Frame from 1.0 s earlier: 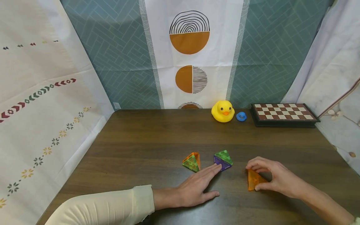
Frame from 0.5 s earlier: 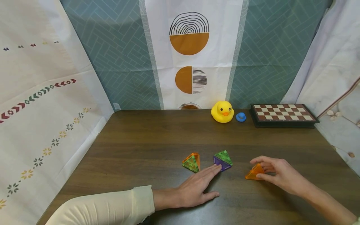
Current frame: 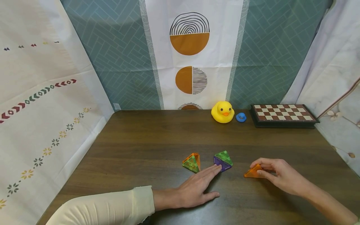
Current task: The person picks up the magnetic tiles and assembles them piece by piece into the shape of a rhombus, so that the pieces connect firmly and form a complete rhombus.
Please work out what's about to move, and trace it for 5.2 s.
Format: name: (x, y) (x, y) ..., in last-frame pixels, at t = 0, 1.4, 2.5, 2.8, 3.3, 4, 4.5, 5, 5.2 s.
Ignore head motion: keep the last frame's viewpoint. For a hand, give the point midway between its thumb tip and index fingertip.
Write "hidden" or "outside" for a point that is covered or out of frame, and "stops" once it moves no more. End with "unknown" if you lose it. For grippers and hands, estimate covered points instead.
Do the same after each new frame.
orange triangular magnetic tile: (254, 172) (228, 173) (224, 170) (224, 170) (223, 169) (223, 168) stops
right hand: (252, 171) (230, 173) (226, 170) (227, 168) (227, 168) stops

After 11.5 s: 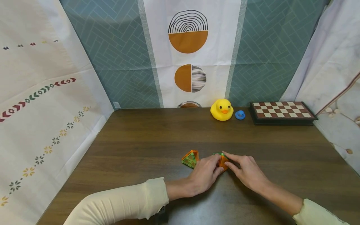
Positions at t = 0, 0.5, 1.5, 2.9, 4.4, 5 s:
orange triangular magnetic tile: (223, 162) (223, 163) (223, 165) (222, 165) (214, 164) (213, 164)
purple and green magnetic tile piece: (220, 155) (219, 155) (217, 160) (217, 160) (209, 159) (208, 159)
green and orange magnetic tile pyramid: (191, 159) (191, 159) (193, 159) (193, 160) (199, 162) (198, 162)
left hand: (222, 168) (221, 168) (201, 157) (191, 158) (198, 160) (196, 160)
right hand: (223, 159) (223, 158) (223, 161) (222, 161) (214, 161) (216, 161)

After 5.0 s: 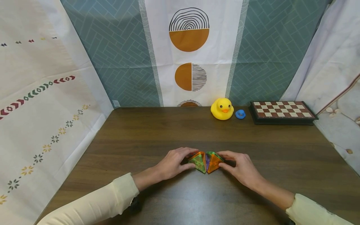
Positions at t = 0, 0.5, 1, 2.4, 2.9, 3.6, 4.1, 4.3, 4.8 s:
right hand: (217, 161) (217, 161) (216, 160) (214, 159) (213, 158) (211, 154) (211, 158) stops

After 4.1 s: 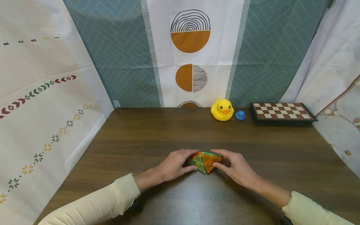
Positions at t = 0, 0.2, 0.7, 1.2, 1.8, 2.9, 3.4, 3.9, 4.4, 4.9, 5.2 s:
left hand: (197, 160) (198, 161) (199, 162) (199, 162) (199, 162) (205, 159) (204, 159) (204, 159) (204, 160) (199, 159) (197, 160)

